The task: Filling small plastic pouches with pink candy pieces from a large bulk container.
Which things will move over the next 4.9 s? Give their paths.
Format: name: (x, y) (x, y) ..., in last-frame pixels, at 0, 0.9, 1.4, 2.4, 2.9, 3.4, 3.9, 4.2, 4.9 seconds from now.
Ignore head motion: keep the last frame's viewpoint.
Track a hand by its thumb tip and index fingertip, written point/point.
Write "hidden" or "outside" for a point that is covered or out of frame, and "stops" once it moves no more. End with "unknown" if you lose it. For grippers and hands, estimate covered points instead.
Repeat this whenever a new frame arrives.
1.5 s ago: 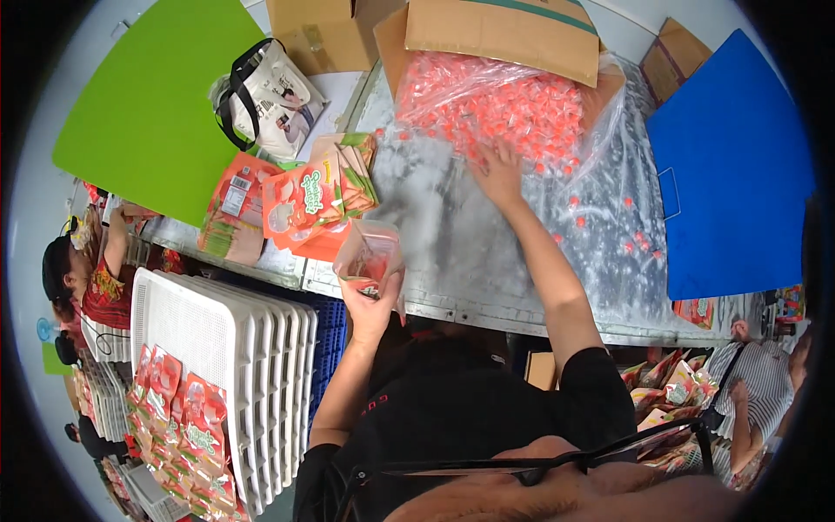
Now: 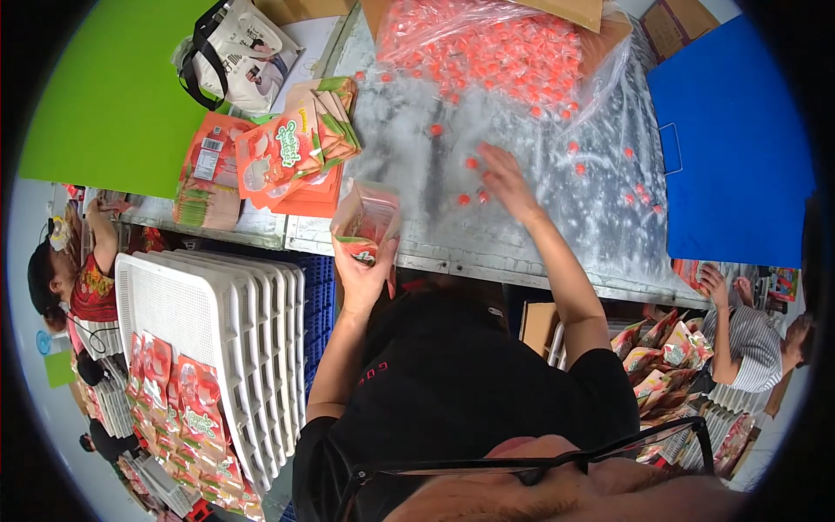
red fudge pouch: (365, 228) (403, 202) (400, 193) (410, 218) (395, 225) (410, 241) (427, 231) (420, 225) (427, 234)
handful of pink candies: (480, 180) (450, 179) (409, 187) hidden hidden hidden hidden hidden hidden
left hand: (393, 242)/(355, 214) (445, 221)/(401, 177) (438, 201)/(371, 172) (416, 232)/(417, 200) (361, 203)/(379, 196) (385, 208)/(392, 194) (409, 209)/(373, 181) (451, 228)/(419, 191) (398, 202)/(401, 204)
right hand: (488, 168)/(480, 147) (459, 149)/(451, 140) (424, 190)/(418, 166) (451, 234)/(456, 228) (420, 183)/(418, 180) (425, 189)/(422, 187) (433, 181)/(426, 175) (430, 184)/(426, 180) (439, 188)/(436, 186)

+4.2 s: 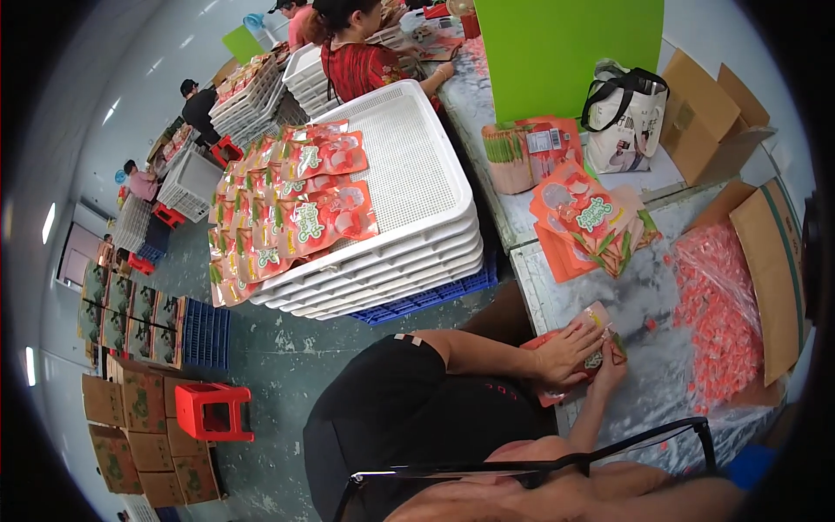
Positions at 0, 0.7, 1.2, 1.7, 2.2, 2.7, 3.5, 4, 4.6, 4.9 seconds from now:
red fudge pouch: (574, 352) (571, 362) (573, 359) (525, 203) (336, 170) (297, 185) (300, 184) (289, 186) stops
pile of filled red pouches: (284, 209) (284, 209) (284, 209) (284, 209) (284, 209) (284, 209) (268, 217) (266, 217) (271, 208) (271, 208)
left hand: (582, 378)/(602, 338) (588, 327)/(585, 329) (590, 317)/(591, 330) (474, 165)/(488, 182) (370, 158)/(343, 138) (337, 175)/(321, 161) (338, 150)/(329, 137) (323, 152)/(315, 146) (365, 106)/(361, 101) (602, 259)/(597, 239)
right hand: (607, 342)/(607, 337) (608, 352)/(607, 348) (614, 356)/(612, 347) (616, 359)/(610, 351) (616, 350)/(612, 343) (620, 353)/(616, 346) (426, 223)/(424, 199) (428, 225)/(435, 210) (558, 301)/(560, 290) (586, 341)/(588, 336)

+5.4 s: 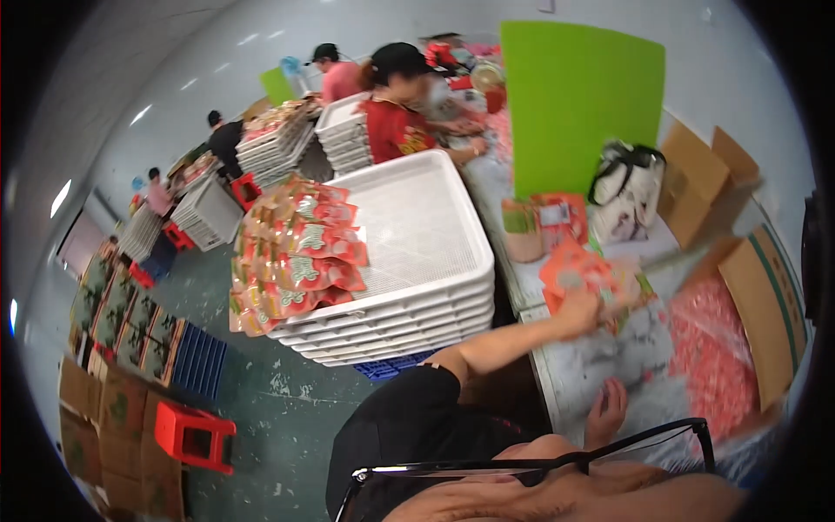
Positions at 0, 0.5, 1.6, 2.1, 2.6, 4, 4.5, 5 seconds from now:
red fudge pouch: (590, 281) (562, 349) (557, 405) (541, 394) (534, 386) (528, 386) (531, 387) (548, 396)
handful of pink candies: hidden hidden hidden hidden (622, 418) (605, 433) (605, 435) (616, 436)
left hand: (596, 318)/(590, 313) (585, 353)/(579, 353) (553, 420)/(577, 416) (548, 403)/(576, 382) (538, 396)/(570, 372) (531, 397)/(562, 369) (531, 397)/(564, 366) (543, 410)/(580, 381)
right hand: (601, 391)/(605, 380) (577, 388)/(584, 370) (571, 412)/(562, 397) (651, 355)/(669, 343) (640, 419)/(654, 405) (624, 432)/(634, 420) (595, 432)/(614, 414) (611, 423)/(616, 420)

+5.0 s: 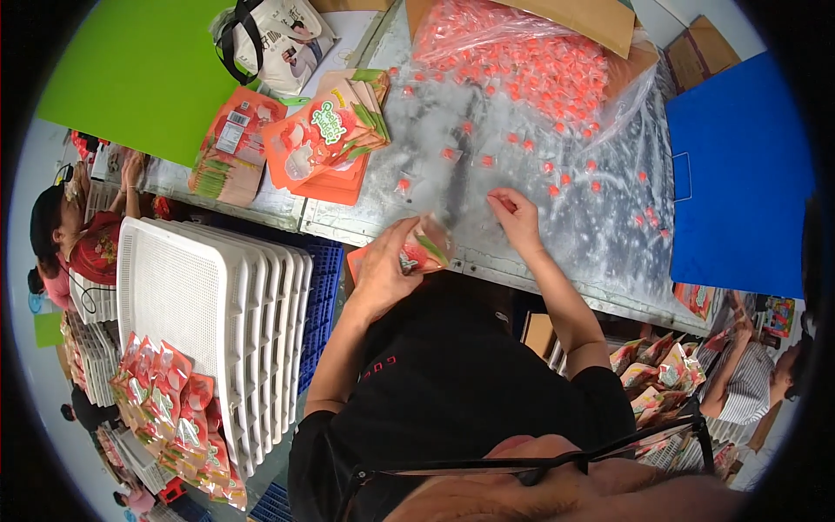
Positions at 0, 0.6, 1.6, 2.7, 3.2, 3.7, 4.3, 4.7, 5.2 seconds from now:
red fudge pouch: (407, 253) (406, 242) (346, 239) (410, 198) (418, 195) (410, 198) (410, 200) (409, 202) (442, 202)
handful of pink candies: (506, 205) (446, 213) hidden hidden hidden hidden hidden hidden hidden
handful of pink candies: (476, 150) (476, 150) (430, 169) (435, 181) hidden hidden hidden hidden hidden
handful of pink candies: (568, 179) (568, 179) (568, 179) (568, 179) (568, 179) (561, 176) (559, 172) (552, 174) (549, 186)
right hand: (486, 204)/(488, 198) (442, 200)/(442, 201) (404, 186)/(404, 154) (433, 176)/(437, 166) (535, 159)/(550, 144) (578, 161)/(571, 145) (582, 143)/(562, 137) (538, 166)/(532, 154) (538, 179)/(541, 181)

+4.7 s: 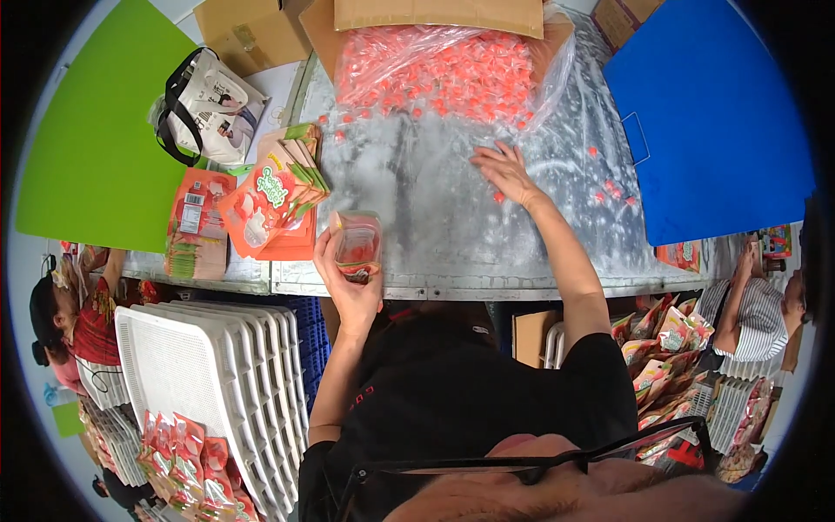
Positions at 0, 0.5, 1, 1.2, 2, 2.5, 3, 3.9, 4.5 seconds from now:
red fudge pouch: (355, 247) (380, 241) (384, 234) (378, 233) (391, 250) (386, 251) (392, 257) (386, 270) (371, 282)
handful of pink candies: (498, 176) (496, 190) (407, 214) (393, 216) hidden hidden hidden hidden hidden
left hand: (371, 265)/(340, 231) (402, 256)/(362, 221) (417, 248)/(376, 213) (415, 239)/(371, 206) (417, 273)/(401, 212) (417, 253)/(402, 216) (394, 245)/(393, 237) (374, 243)/(380, 231) (342, 250)/(360, 239)
right hand: (481, 173)/(474, 162) (484, 186)/(487, 187) (416, 176)/(403, 175) (409, 182)/(388, 186) (435, 261)/(430, 254) (422, 246)/(414, 244) (415, 233)/(411, 221) (400, 235)/(395, 230) (399, 213)/(388, 209)

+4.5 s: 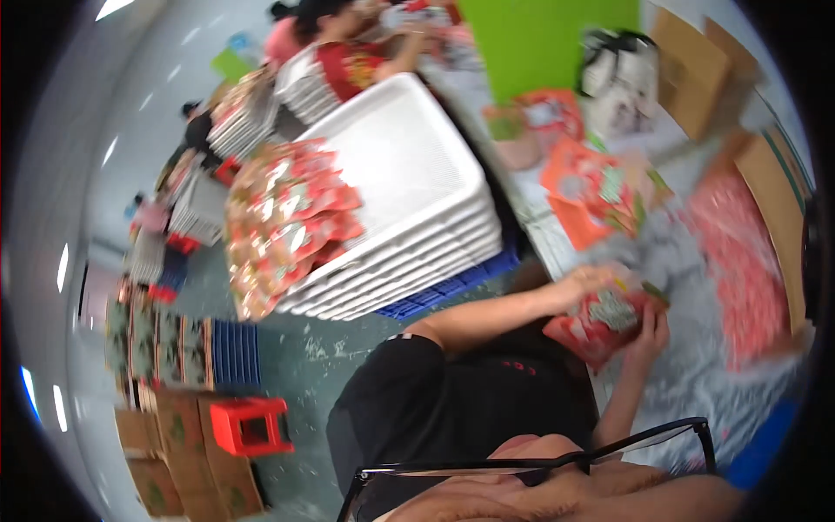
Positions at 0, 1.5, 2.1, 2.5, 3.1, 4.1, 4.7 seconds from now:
red fudge pouch: (604, 317) (333, 209) (334, 205) (326, 219) stops
red fudge pouch: (598, 180) (598, 180) (598, 180) (590, 172) (587, 171) (572, 290) (579, 344)
left hand: (610, 276)/(621, 285) (347, 190)/(323, 168) (365, 208)/(354, 182) (630, 213)/(615, 195) (622, 198)/(612, 190) (603, 300)/(594, 299) (597, 353)/(613, 332)
right hand: (650, 305)/(646, 293) (632, 298)/(627, 297) (632, 310)/(629, 308) (622, 307)/(619, 303) (620, 307)/(618, 304) (584, 323)/(593, 318) (577, 353)/(570, 341)

